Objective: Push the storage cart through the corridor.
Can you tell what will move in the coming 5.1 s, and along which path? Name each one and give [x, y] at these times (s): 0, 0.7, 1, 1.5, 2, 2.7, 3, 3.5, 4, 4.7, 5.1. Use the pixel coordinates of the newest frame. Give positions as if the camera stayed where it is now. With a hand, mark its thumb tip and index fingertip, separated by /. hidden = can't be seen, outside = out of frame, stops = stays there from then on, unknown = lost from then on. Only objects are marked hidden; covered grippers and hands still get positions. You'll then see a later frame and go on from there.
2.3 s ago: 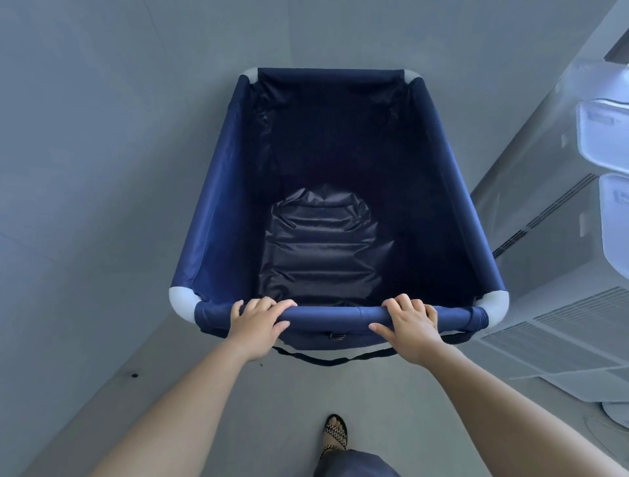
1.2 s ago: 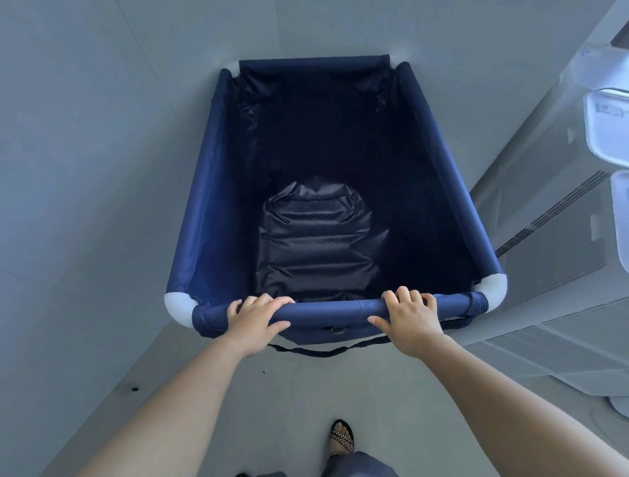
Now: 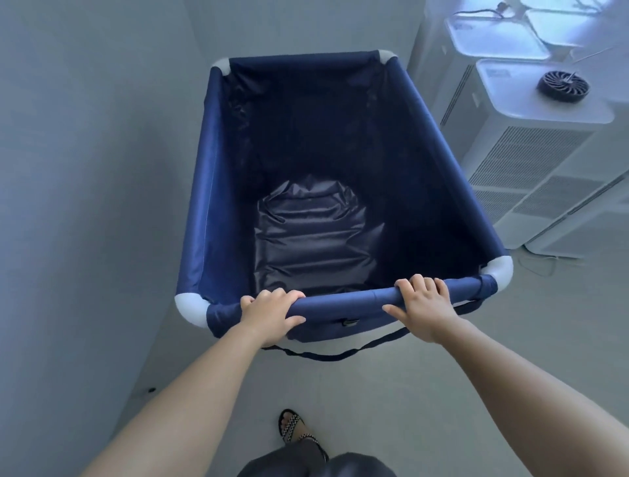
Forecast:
navy blue fabric storage cart: [324, 189] [379, 302] [378, 317] [343, 265] [317, 190] [305, 118] [303, 106] [301, 102] [298, 101] [293, 109] [294, 121]
left hand: [302, 311]/[302, 295] [302, 455]/[286, 432] outside/[280, 466] [307, 433]/[283, 419] [305, 327]/[282, 328] [290, 222]/[273, 227] [285, 205]/[267, 210] [282, 200]/[265, 205] [270, 188]/[259, 198] [258, 199]/[249, 191] [250, 211]/[241, 201]
right hand: [384, 304]/[397, 286] outside/[441, 462] outside [421, 413]/[446, 410] [395, 300]/[417, 299] [362, 204]/[381, 206] [354, 188]/[372, 190] [351, 184]/[368, 187] [342, 184]/[360, 189] [310, 193]/[331, 199] [301, 220]/[324, 215]

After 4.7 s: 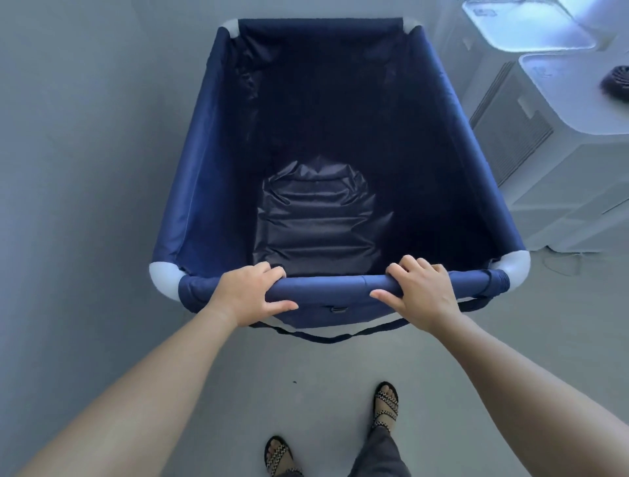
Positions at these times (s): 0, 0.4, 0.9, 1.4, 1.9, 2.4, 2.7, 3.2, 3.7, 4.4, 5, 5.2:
navy blue fabric storage cart: [329, 164] [334, 183] [341, 222] [323, 259] [276, 228] [260, 191] [269, 178] [274, 171] [268, 161] [246, 147] stops
left hand: [295, 300]/[277, 284] [287, 320]/[270, 302] [290, 374]/[263, 357] [314, 434]/[290, 414] [248, 389]/[232, 368] [232, 335]/[212, 321] [223, 330]/[219, 307] [230, 321]/[224, 303] [223, 307]/[222, 288] [196, 287]/[195, 272] [199, 288]/[198, 273] [193, 291]/[196, 274]
right hand: [373, 289]/[393, 280] [365, 328]/[391, 311] [376, 379]/[400, 360] [409, 417]/[425, 379] [339, 378]/[363, 349] [320, 321]/[334, 303] [322, 318]/[337, 300] [320, 311]/[335, 291] [315, 297]/[332, 283] [284, 284]/[300, 272] [289, 282]/[302, 270] [289, 281]/[304, 268]

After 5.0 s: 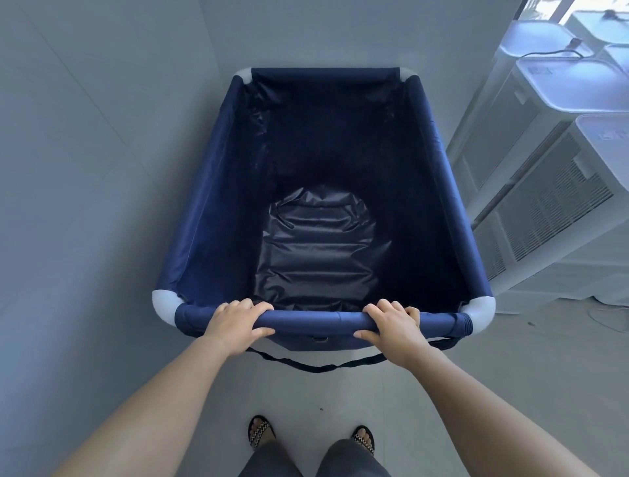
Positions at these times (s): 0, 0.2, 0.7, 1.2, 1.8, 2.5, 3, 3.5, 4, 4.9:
navy blue fabric storage cart: [324, 202] [326, 202] [327, 197] [319, 200] [311, 200] [311, 199] [311, 201] [321, 203] [324, 206] [326, 208]
left hand: [273, 322]/[271, 307] [267, 324]/[268, 307] [264, 318]/[268, 298] [249, 313]/[254, 297] [273, 303]/[266, 308] [276, 313]/[264, 308] [274, 315]/[261, 316] [289, 309]/[278, 315] [286, 309]/[273, 321] [288, 301]/[275, 318]
right hand: [354, 326]/[364, 314] [355, 325]/[366, 312] [350, 326]/[363, 315] [358, 318]/[372, 313] [356, 316]/[371, 318] [351, 313]/[367, 318] [350, 319]/[367, 323] [348, 320]/[367, 323] [348, 321]/[363, 321] [349, 320]/[368, 326]

